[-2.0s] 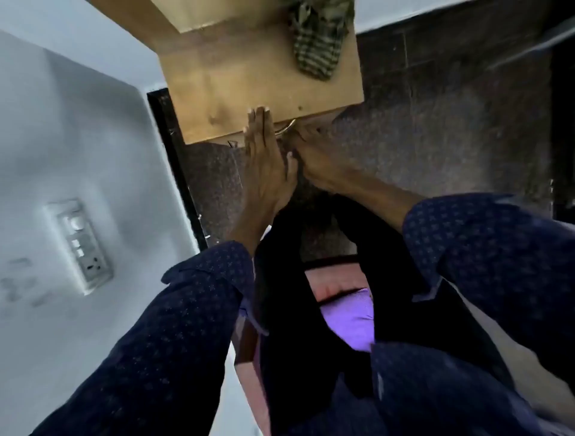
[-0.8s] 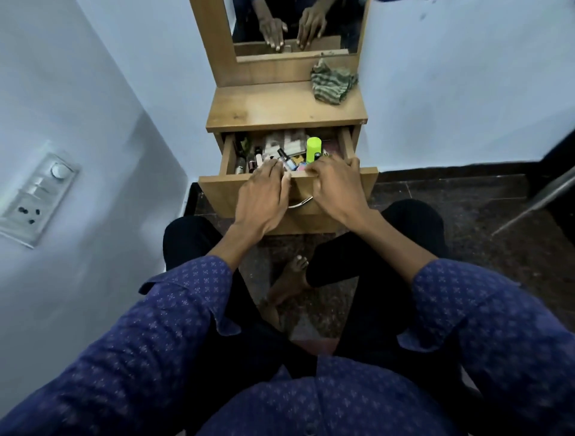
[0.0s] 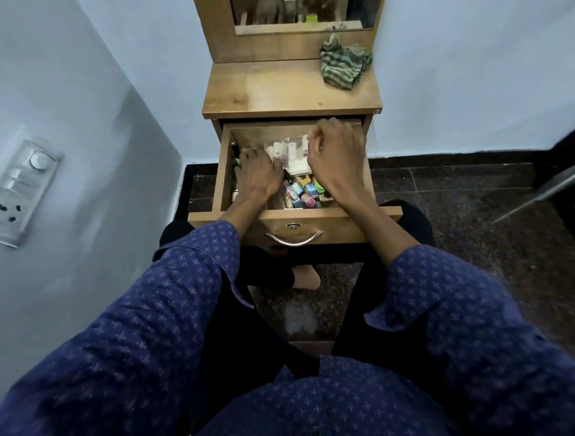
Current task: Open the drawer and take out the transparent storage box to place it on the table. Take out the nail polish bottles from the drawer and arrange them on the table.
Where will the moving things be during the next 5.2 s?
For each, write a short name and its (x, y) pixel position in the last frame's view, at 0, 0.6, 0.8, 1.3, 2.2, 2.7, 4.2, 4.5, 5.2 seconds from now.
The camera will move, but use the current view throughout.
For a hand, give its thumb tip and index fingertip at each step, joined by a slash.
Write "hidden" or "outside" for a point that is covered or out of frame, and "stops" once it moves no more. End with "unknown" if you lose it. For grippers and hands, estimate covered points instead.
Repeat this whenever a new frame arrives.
transparent storage box: (290, 154) (293, 144) (292, 140) (249, 119) (224, 56) (224, 60) (231, 68) stops
green nail polish with black cap: (236, 155) (236, 155) (236, 155) (236, 155) (236, 155) (236, 155) (244, 156) (244, 156) (231, 123)
black nail polish with light blue label: (294, 184) (294, 184) (294, 184) (294, 184) (294, 184) (294, 184) (288, 182) (285, 177) (267, 136)
left hand: (278, 158)/(261, 153) (280, 145)/(277, 152) (276, 138)/(272, 144) (227, 122)/(228, 126) (218, 75)/(216, 72) (222, 97)/(210, 78) (239, 139)/(235, 143) (239, 140)/(234, 143) (222, 106)/(222, 112)
right hand: (319, 138)/(312, 142) (316, 155)/(314, 155) (315, 150)/(313, 146) (290, 129)/(286, 122) (247, 84)/(255, 78) (248, 91)/(256, 74) (290, 180)/(287, 172) (283, 188)/(283, 168) (270, 126)/(268, 119)

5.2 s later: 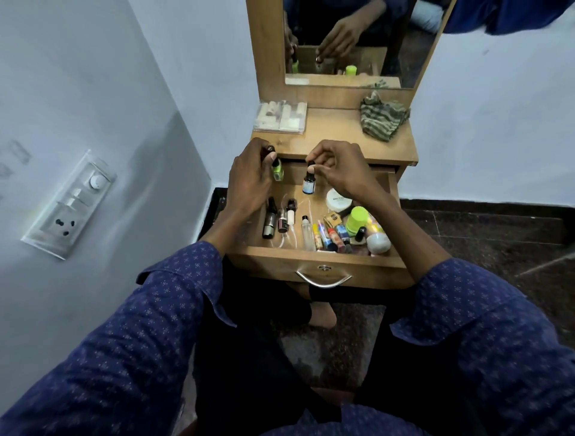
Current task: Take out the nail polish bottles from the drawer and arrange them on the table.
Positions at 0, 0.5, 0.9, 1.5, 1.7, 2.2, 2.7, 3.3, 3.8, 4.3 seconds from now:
green nail polish with black cap: (276, 165) (264, 124) (265, 128) (264, 123) stops
black nail polish with light blue label: (309, 181) (280, 130) stops
dark nail polish with slim black cap: (271, 206) (271, 206) (271, 206) (271, 206) (271, 206) (272, 202) (273, 197) (269, 176) (255, 137) (261, 137)
dark nail polish with white cap: (291, 210) (291, 210) (291, 210) (291, 210) (291, 210) (292, 211) (294, 213) (295, 182) (294, 134) (287, 128)
left hand: (270, 150)/(268, 154) (258, 107)/(259, 110) (260, 110)/(260, 112) (271, 170)/(266, 168) (273, 191)/(269, 184) (280, 205)/(271, 201) (272, 189)/(274, 190) (267, 161)/(269, 159) (251, 126)/(251, 110) (259, 127)/(256, 111)
right hand: (311, 171)/(310, 164) (282, 121)/(278, 114) (277, 121)/(274, 112) (295, 190)/(291, 185) (295, 202)/(290, 191) (290, 211)/(298, 199) (292, 209)/(300, 203) (292, 173)/(301, 160) (296, 140)/(298, 107) (288, 139)/(291, 110)

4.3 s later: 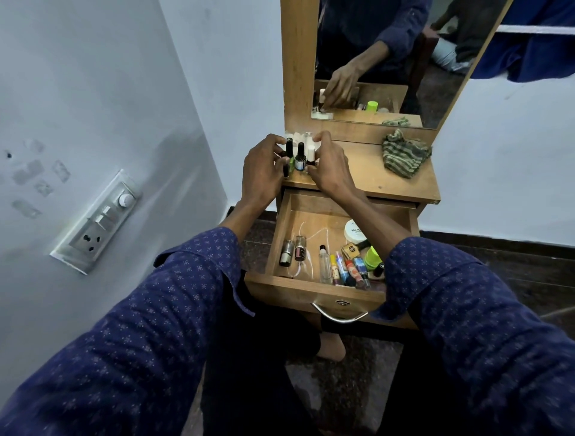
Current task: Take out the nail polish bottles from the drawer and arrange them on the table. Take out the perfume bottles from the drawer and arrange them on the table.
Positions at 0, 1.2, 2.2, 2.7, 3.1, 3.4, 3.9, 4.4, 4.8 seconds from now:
silver nail polish with wide black cap: (287, 253) (293, 245) (297, 186) (305, 181) (307, 169) (308, 168) (312, 163) (307, 169) (307, 169)
champagne nail polish with wide dark cap: (300, 248) (303, 241) (322, 187) (320, 181) (332, 159) (326, 158) stops
left hand: (285, 158)/(283, 143) (287, 255)/(284, 239) (287, 177)/(299, 188) (303, 165)/(306, 179) (307, 176)/(308, 172) (308, 175)/(306, 160) (308, 175)/(311, 157) (309, 226)/(310, 219) (295, 268)/(296, 267)
right hand: (312, 170)/(316, 143) (296, 260)/(301, 242) (321, 199)/(324, 175) (322, 187)/(330, 179) (328, 166)/(335, 154) (325, 164)/(332, 149) (332, 169)/(341, 148) (316, 260)/(311, 263) (315, 273)/(309, 276)

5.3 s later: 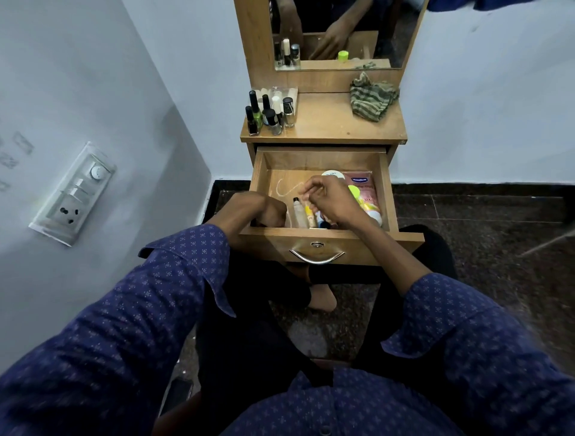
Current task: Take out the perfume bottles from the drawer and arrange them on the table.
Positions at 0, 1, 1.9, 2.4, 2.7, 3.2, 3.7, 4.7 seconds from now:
clear glass perfume bottle: (299, 213) (299, 213) (292, 185) (298, 182) (300, 183) (295, 181) (295, 121) (287, 116)
metallic pink perfume cap: hidden (277, 176) (278, 170) (278, 169) (285, 174) (285, 165) (296, 97) (286, 97)
left hand: (274, 229)/(272, 232) (269, 172)/(276, 168) (277, 162)/(275, 164) (275, 158)/(272, 162) (281, 176)/(283, 169) (282, 174)/(285, 159) (277, 171)/(274, 149) (304, 204)/(302, 204)
right hand: (317, 197)/(305, 199) (303, 208)/(313, 201) (291, 194)/(293, 182) (293, 189)/(295, 176) (291, 185)/(297, 177) (290, 182)/(298, 178) (298, 119)/(306, 113) (327, 199)/(314, 193)

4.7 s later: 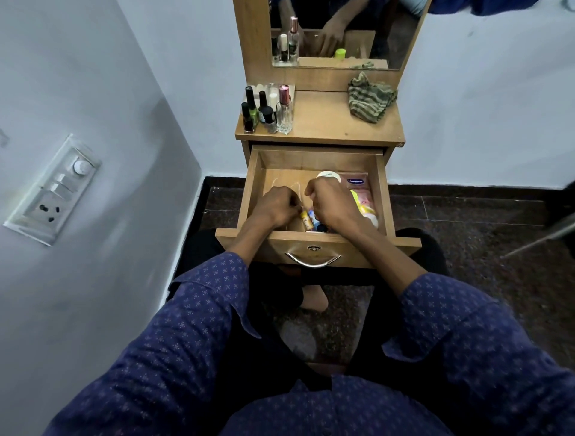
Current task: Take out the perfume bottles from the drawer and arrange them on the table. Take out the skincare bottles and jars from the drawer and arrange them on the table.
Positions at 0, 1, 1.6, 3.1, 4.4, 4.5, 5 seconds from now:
yellow lip balm tube: (305, 219) (298, 177) (318, 119) hidden (309, 83) stops
blue lip balm tube: (314, 218) (309, 193) (326, 128) (323, 78) (324, 85) stops
small beige cosmetic bottle with black cap: (322, 202) (322, 202) (322, 202) (322, 202) (326, 199) (327, 198) (326, 184)
left hand: (300, 205)/(297, 205) (285, 183)/(287, 179) (322, 130)/(315, 120) (311, 67)/(311, 63) (318, 214)/(330, 192) (314, 210)/(327, 189) (323, 200)/(322, 182)
right hand: (324, 200)/(311, 194) (317, 184)/(310, 177) (329, 115)/(331, 99) (329, 78)/(332, 62) (341, 209)/(345, 185) (342, 209)/(345, 182) (347, 197)/(354, 185)

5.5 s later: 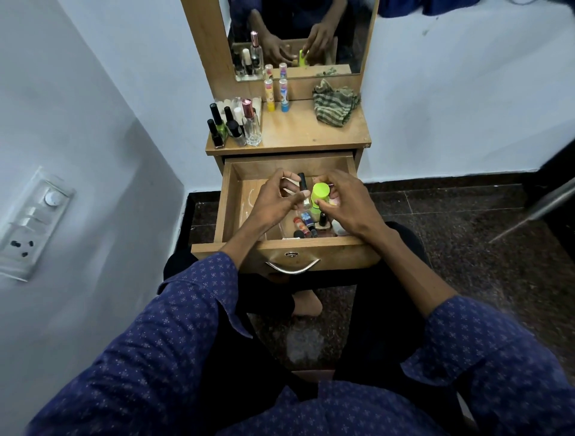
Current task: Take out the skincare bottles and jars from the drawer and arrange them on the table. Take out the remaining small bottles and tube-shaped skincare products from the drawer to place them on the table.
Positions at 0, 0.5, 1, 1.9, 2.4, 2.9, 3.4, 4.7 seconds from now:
small beige cosmetic bottle with black cap: (305, 191) (291, 102) (269, 104) stops
neon green bottle: (320, 198) (306, 100) (280, 102) stops
round white cream jar: (295, 183) (295, 183) (295, 183) (295, 183) (287, 182) (286, 149) (277, 129) (275, 132)
left hand: (307, 195)/(297, 183) (290, 95)/(282, 80) (264, 97)/(265, 93) (280, 133)/(282, 154) (274, 183)/(280, 185) (274, 155)/(273, 145) (271, 148)/(274, 136) (289, 229)/(297, 223)
right hand: (317, 202)/(318, 185) (304, 102)/(306, 86) (276, 100)/(278, 86) (293, 147)/(298, 154) (296, 190)/(299, 185) (292, 165)/(297, 146) (289, 144)/(289, 128) (305, 221)/(309, 214)

